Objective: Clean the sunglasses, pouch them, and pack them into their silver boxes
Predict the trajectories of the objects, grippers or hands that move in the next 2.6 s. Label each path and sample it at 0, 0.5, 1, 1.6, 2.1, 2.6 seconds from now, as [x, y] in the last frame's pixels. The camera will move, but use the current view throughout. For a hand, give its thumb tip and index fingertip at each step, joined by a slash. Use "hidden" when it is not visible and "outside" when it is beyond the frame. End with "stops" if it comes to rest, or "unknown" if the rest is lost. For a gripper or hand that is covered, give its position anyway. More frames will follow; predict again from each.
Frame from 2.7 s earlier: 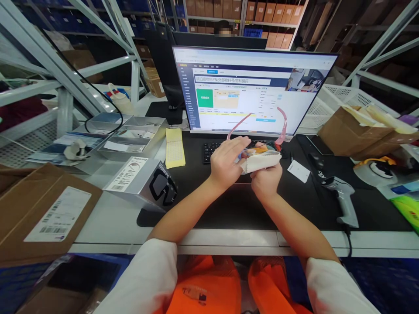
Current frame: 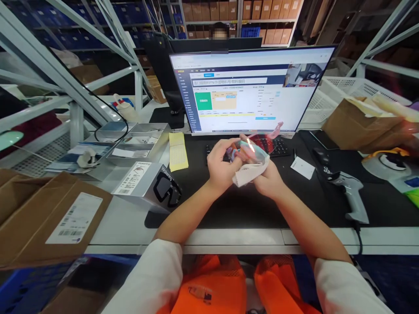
pink sunglasses with mirrored lens: [250, 151] [251, 150] [249, 151] [251, 152] [259, 157] [255, 153]
light grey cleaning cloth: [251, 170] [250, 164] [253, 164] [256, 164] [267, 175] [263, 170]
left hand: [238, 151]/[240, 141] [242, 150]/[244, 139] [237, 152]/[242, 144] [242, 153]/[244, 143] [242, 156]/[249, 144] [242, 153]/[247, 143]
right hand: [238, 170]/[236, 144] [243, 164]/[242, 147] [244, 162]/[244, 142] [245, 162]/[244, 142] [251, 167]/[242, 152] [263, 144]/[256, 131]

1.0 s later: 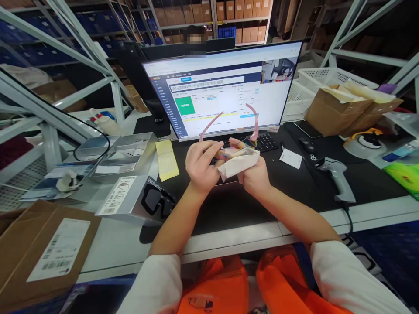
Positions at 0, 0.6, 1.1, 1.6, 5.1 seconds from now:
pink sunglasses with mirrored lens: [232, 152] [234, 152] [242, 156] [239, 152] [209, 158]
light grey cleaning cloth: [238, 164] [242, 163] [253, 173] [250, 168] hidden
left hand: [221, 154]/[224, 145] [226, 155]/[225, 144] [227, 157]/[231, 144] [226, 154]/[229, 144] [193, 147]/[216, 134]
right hand: [228, 163]/[228, 143] [230, 163]/[227, 143] [235, 167]/[225, 153] [245, 143]/[238, 131] unknown

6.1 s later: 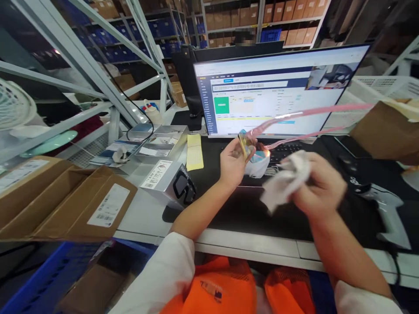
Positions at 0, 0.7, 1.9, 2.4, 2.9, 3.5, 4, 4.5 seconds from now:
pink sunglasses with mirrored lens: [252, 148] [269, 149] [237, 138] [236, 138] [279, 176] [297, 199] [300, 201] [299, 208]
light grey cleaning cloth: [285, 181] [272, 163] [302, 187] stops
small spray bottle with blue base: hidden outside outside outside [364, 173] [299, 187] [296, 188] outside
left hand: [256, 147]/[249, 139] [253, 146]/[248, 141] [242, 132]/[242, 131] [244, 136]/[245, 134] [281, 167]/[292, 173] [302, 194]/[311, 207] [302, 197]/[311, 211] [304, 201]/[314, 209]
right hand: [284, 172]/[277, 170] [279, 159]/[272, 155] outside unknown

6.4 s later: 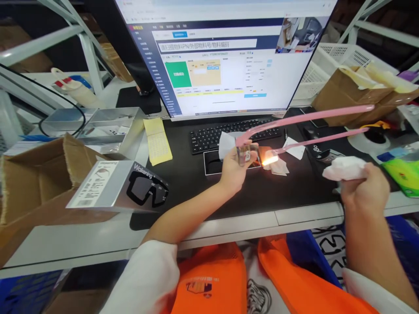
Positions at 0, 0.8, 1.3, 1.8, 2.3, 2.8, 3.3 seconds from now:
pink sunglasses with mirrored lens: [254, 155] [262, 150] [264, 154] [264, 149] [267, 153] [222, 134] [227, 144]
white tissue: [345, 169] [264, 153] [267, 157] [264, 159] [267, 161] [297, 164] [281, 178]
left hand: [256, 151]/[251, 144] [248, 151]/[253, 138] [252, 156]/[257, 144] [251, 150]/[253, 139] [255, 154]/[256, 145] [224, 120]/[227, 114] [228, 133]/[242, 126]
right hand: [365, 168]/[365, 173] [263, 166]/[257, 157] [260, 168]/[256, 163] [260, 172]/[254, 162] [263, 169]/[257, 160] [297, 178]/[296, 172] [278, 188]/[271, 187]

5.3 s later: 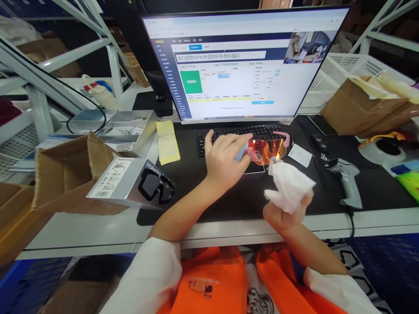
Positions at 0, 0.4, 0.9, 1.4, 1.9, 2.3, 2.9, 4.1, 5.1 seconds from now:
pink sunglasses with mirrored lens: [261, 150] [267, 164] [252, 145] [266, 160] [258, 150] [273, 166] [267, 157] [223, 147] [267, 159]
white tissue: [289, 186] [258, 178] [259, 182] [259, 173] [265, 172] [265, 177] [273, 170] [244, 190] [268, 172]
left hand: [246, 148]/[252, 138] [257, 159]/[266, 150] [237, 143]/[243, 132] [252, 157]/[257, 149] [242, 149]/[249, 140] [255, 160]/[261, 153] [246, 154]/[253, 144] [226, 128]/[238, 117] [253, 152]/[256, 143]
right hand: [267, 191]/[268, 185] [255, 187]/[244, 174] [262, 187]/[254, 177] [260, 177]/[252, 175] [270, 173]/[264, 173] [264, 184]/[256, 194] [276, 182]/[262, 185] [249, 194]/[241, 199] [272, 175]/[272, 165]

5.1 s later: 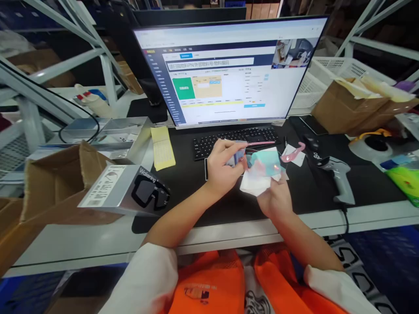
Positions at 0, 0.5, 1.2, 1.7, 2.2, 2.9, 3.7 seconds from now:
pink sunglasses with mirrored lens: [259, 160] [264, 166] [266, 168] [249, 148] [260, 160] [259, 162] [202, 129]
left hand: [245, 154]/[247, 145] [249, 162]/[253, 153] [251, 162]/[254, 155] [232, 149]/[236, 137] [244, 158]/[250, 147] [241, 155]/[246, 147] [207, 124]/[199, 117]
right hand: [264, 176]/[264, 166] [257, 179]/[256, 183] [259, 176]/[258, 180] [262, 171]/[258, 175] [254, 174]/[252, 174] [268, 175]/[261, 177] [392, 95]/[374, 120]

